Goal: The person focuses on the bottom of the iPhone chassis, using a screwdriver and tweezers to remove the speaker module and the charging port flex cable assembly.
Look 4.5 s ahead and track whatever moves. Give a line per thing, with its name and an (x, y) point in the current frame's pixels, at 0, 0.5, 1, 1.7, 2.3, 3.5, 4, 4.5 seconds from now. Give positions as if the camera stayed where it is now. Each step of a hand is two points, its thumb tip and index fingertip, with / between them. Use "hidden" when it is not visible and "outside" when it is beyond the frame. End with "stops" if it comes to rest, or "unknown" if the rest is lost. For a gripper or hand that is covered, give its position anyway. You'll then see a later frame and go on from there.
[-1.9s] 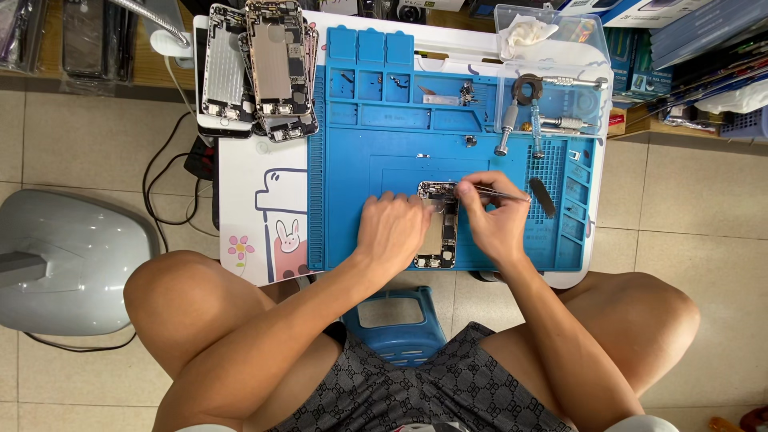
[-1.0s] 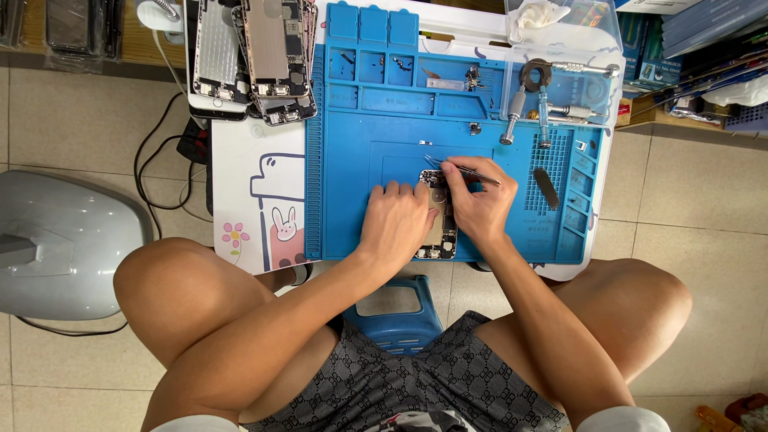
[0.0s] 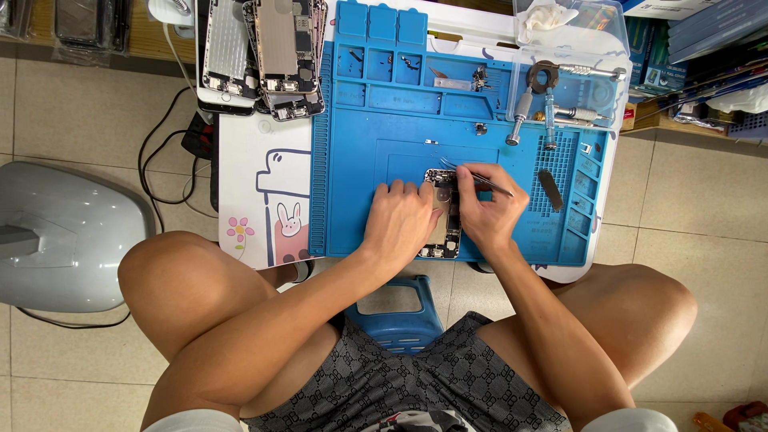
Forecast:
curved metal tweezers: (478, 178) (484, 176) (483, 175) (465, 151) (459, 148) (472, 159) (471, 166) (467, 168)
right hand: (460, 163)/(462, 169) (470, 160)/(470, 164) (466, 160)/(468, 162) (445, 138)/(450, 144) (444, 134)/(447, 142) (457, 144)/(456, 153) (456, 152)/(455, 162) (453, 154)/(454, 163)

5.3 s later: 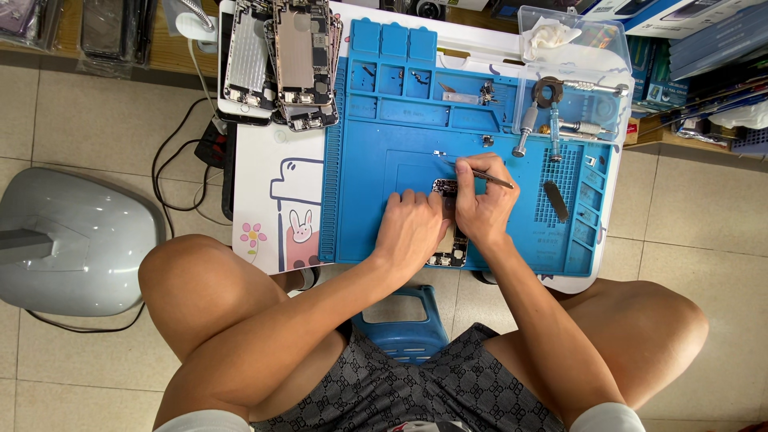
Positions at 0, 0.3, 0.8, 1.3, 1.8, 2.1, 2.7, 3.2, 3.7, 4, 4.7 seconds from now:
curved metal tweezers: (478, 173) (471, 157) (464, 154) (466, 154) (479, 177) (479, 177) (481, 176) (478, 176) (479, 176) (480, 175) (465, 158)
right hand: (462, 159)/(459, 167) (457, 144)/(457, 150) (449, 142)/(452, 149) (453, 142)/(457, 147) (468, 161)/(467, 170) (467, 161)/(466, 168) (470, 160)/(467, 167) (465, 161)/(465, 169) (464, 161)/(465, 168) (467, 159)/(465, 167) (448, 145)/(452, 150)

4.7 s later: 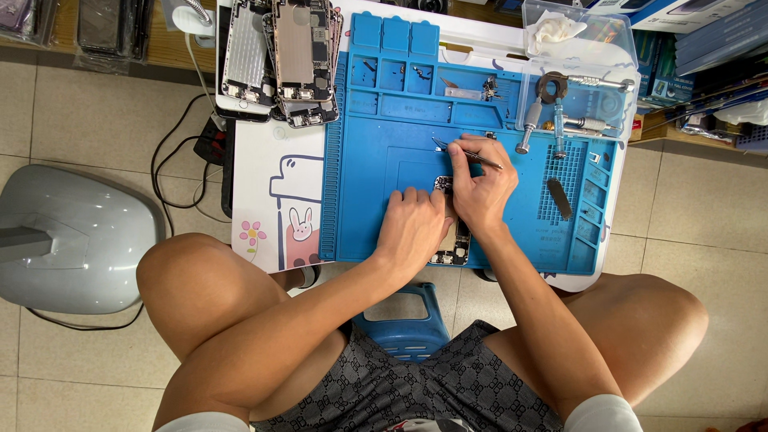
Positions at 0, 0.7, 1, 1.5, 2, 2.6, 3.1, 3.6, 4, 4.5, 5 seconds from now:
curved metal tweezers: (468, 155) (467, 153) (466, 153) (465, 153) (468, 154) (480, 167) (503, 191) (507, 200) (518, 198) stops
left hand: (447, 222)/(429, 212) (448, 224)/(428, 213) (447, 225)/(429, 214) (447, 224)/(429, 213) (448, 224)/(428, 212) (447, 224)/(429, 213) (443, 241)/(434, 212) (453, 231)/(448, 182) stops
right hand: (451, 141)/(455, 147) (451, 140)/(455, 147) (450, 141)/(455, 146) (449, 141)/(453, 146) (452, 141)/(455, 149) (465, 150)/(466, 154) (502, 194)/(494, 183) (503, 214)/(499, 197) (512, 207)/(508, 192) (528, 160)/(529, 138) (535, 131)/(532, 127)

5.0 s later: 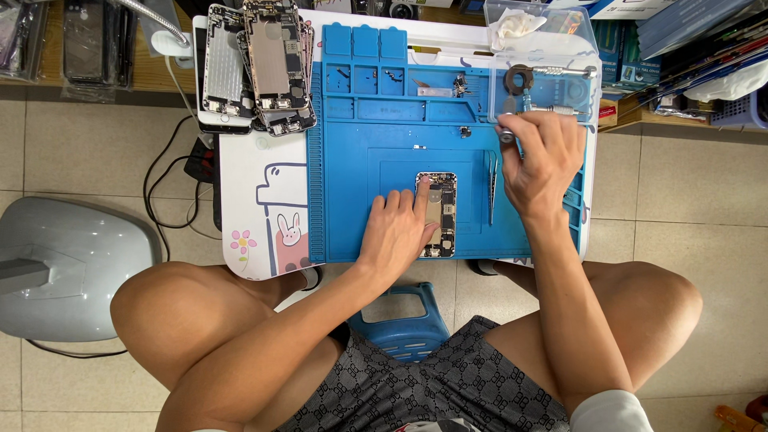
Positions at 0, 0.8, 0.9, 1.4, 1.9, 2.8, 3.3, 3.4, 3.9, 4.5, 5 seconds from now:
silver precision screwdriver with a tapered gray handle: (508, 119) (455, 161) (452, 162) (445, 163) (431, 163) (432, 163) (432, 163) (432, 165) (432, 165) (449, 163) (536, 102)
right hand: (503, 121)/(499, 117) (469, 147)/(467, 153) (463, 148)/(463, 155) (432, 154)/(446, 156) (434, 149)/(431, 140) (440, 150)/(430, 145) (441, 152)/(431, 149) (443, 155)/(432, 147) (441, 153)/(432, 144) (435, 162)/(439, 148) (535, 97)/(534, 91)

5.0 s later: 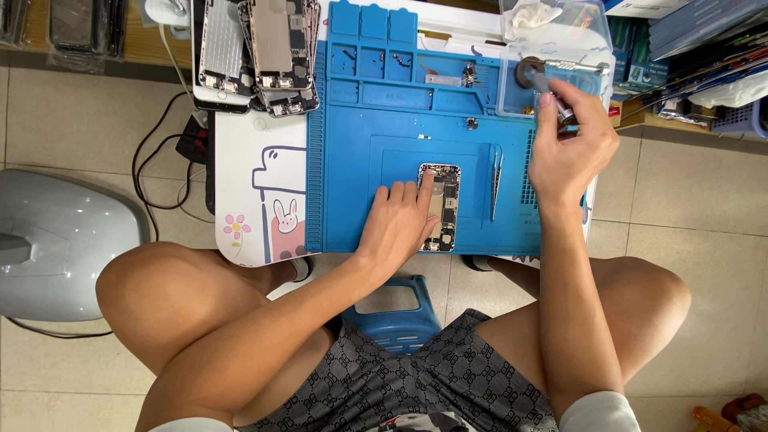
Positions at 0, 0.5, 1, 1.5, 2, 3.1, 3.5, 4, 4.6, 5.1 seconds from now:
curved metal tweezers: (496, 182) (496, 182) (498, 180) (503, 178) (494, 204) (463, 172) stops
silver precision screwdriver with a tapered gray handle: (550, 96) (526, 105) (509, 106) stops
right hand: (550, 91)/(549, 85) (521, 119)/(527, 102) (493, 167)/(491, 169) (502, 183)/(501, 172) (505, 199)/(498, 197) (441, 168)/(447, 162) (445, 169)/(449, 166) (445, 166)/(444, 167) stops

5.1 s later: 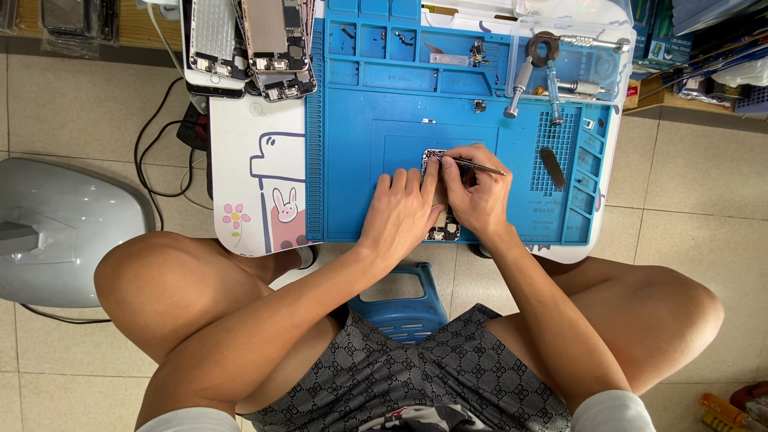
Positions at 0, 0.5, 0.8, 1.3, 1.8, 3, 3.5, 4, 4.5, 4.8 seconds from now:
curved metal tweezers: (470, 164) (460, 164) (462, 166) (463, 167) (467, 162) (473, 163) (478, 154) (491, 151) (484, 152) (481, 153)
right hand: (446, 155)/(445, 158) (440, 155)/(439, 158) (441, 154)/(438, 157) (441, 156)/(440, 157) (443, 155)/(443, 156) (445, 154)/(444, 157) (461, 140)/(457, 139) (468, 136)/(466, 137) (460, 139)/(458, 140) (460, 139)/(457, 140)

